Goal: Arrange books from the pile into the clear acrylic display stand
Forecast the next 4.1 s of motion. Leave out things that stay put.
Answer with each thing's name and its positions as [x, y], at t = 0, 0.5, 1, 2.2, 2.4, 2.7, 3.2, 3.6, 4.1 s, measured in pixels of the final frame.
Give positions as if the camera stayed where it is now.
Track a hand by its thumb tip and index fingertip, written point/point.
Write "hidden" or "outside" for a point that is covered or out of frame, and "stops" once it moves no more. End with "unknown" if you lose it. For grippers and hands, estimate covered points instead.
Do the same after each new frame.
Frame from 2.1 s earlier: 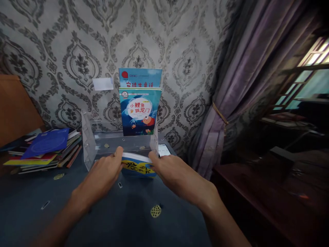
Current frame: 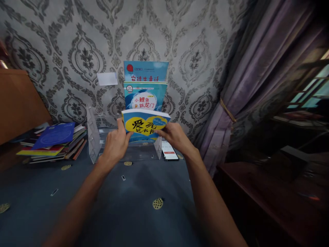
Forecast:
blue book with yellow heart cover: [144, 128] [147, 120] [148, 121] [146, 125] stops
left hand: [131, 132]/[124, 122] [132, 126]/[125, 117] [135, 127]/[129, 119] [135, 130]/[130, 126] [135, 130]/[130, 127] [135, 131]/[131, 128] [135, 133]/[133, 130] [134, 132]/[132, 128] [134, 130]/[132, 127]
right hand: [155, 130]/[154, 129] [156, 125]/[154, 123] [157, 126]/[157, 124] [158, 127]/[159, 125] [158, 128]/[158, 126] [158, 128]/[160, 126] [161, 128]/[160, 125] [163, 125]/[161, 124] [161, 126]/[160, 123]

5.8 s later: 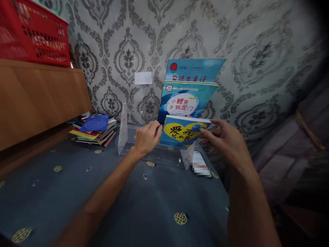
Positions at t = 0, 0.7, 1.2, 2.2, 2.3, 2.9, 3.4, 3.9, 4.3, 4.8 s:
thin dark blue notice booklet: [96, 123] [96, 122] [103, 158] [129, 196] [134, 193] [136, 202] [135, 200] [136, 203] [137, 204] [160, 182]
left hand: [158, 126]/[158, 130] [97, 132]/[99, 124] [106, 167]/[105, 172] [128, 169]/[133, 163] [127, 168]/[132, 162] [131, 178]/[132, 176] [132, 181]/[132, 177] [135, 185]/[134, 178] [135, 188]/[132, 178] [135, 171]/[135, 174]
right hand: [199, 129]/[204, 122] [211, 124]/[210, 121] [209, 123]/[208, 122] [127, 205]/[128, 196] [118, 227]/[118, 215] [156, 200]/[150, 197] [129, 222]/[136, 192] [151, 204]/[150, 190] [154, 204]/[154, 186] [204, 182]/[190, 169]

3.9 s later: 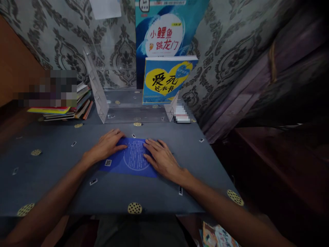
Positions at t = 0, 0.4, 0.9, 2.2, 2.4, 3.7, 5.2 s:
thin dark blue notice booklet: [131, 157] [132, 158] [148, 135] [136, 149] [139, 149] [142, 150] [159, 116]
left hand: [126, 145]/[125, 140] [127, 148]/[123, 140] [121, 132]/[123, 135] [119, 153]/[121, 145] [118, 149]/[120, 139] [136, 150]/[133, 135] [136, 117]/[134, 125]
right hand: [144, 154]/[141, 145] [146, 154]/[144, 141] [187, 124]/[175, 117] [146, 145]/[143, 134] [151, 144]/[148, 135] [165, 169]/[156, 163] [168, 130]/[166, 137]

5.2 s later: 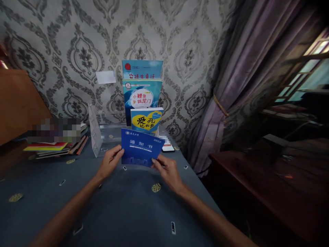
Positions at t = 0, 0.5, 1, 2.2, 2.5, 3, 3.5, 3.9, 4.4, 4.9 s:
thin dark blue notice booklet: [140, 148] [140, 145] [145, 113] [147, 121] [146, 121] stops
left hand: [125, 149]/[123, 157] [126, 145]/[124, 150] [128, 119]/[129, 123] [133, 125]/[133, 127] [133, 126]/[131, 128] [133, 124]/[131, 125] [132, 122]/[131, 126] [132, 123]/[130, 124] stops
right hand: [151, 159]/[151, 166] [152, 150]/[151, 153] [158, 116]/[157, 117] [159, 120]/[159, 122] [159, 121]/[158, 122] [158, 121]/[156, 120] [158, 121]/[155, 121] [158, 123]/[155, 121] [158, 123]/[157, 123] [157, 125]/[154, 123]

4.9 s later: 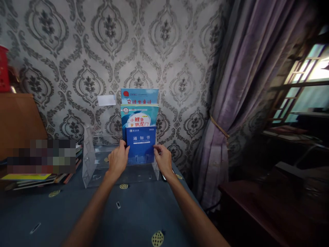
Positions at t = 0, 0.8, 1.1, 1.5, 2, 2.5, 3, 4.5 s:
left hand: [128, 147]/[125, 146] [127, 146]/[122, 134] stops
right hand: [155, 149]/[151, 147] [154, 149]/[151, 147] [153, 149]/[151, 148] [153, 149]/[151, 148] [155, 141]/[157, 137] [152, 137]/[154, 131] [152, 136]/[153, 132] [153, 136]/[153, 133]

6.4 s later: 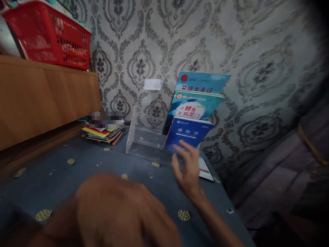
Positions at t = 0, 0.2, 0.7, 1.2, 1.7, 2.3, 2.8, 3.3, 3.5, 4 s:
dark military sports book: hidden [102, 124] [103, 125] [105, 127] [106, 131] [102, 134] [125, 161] [133, 189] [133, 190] [144, 199]
left hand: outside/[143, 239] [128, 144]/[131, 144] [102, 128]/[98, 128] [106, 130]/[104, 132] [106, 129]/[101, 120] [95, 131]/[91, 129] [121, 171]/[120, 169] [121, 170]/[119, 167] [119, 167]/[116, 166] [137, 166]/[137, 168]
right hand: [176, 157]/[172, 147] [159, 187]/[148, 182] [158, 194]/[150, 190] [159, 194]/[150, 192] [158, 193]/[150, 193] [157, 194]/[150, 193] [159, 188]/[153, 185] [153, 197]/[150, 191] [150, 201]/[147, 196] [156, 193]/[152, 185]

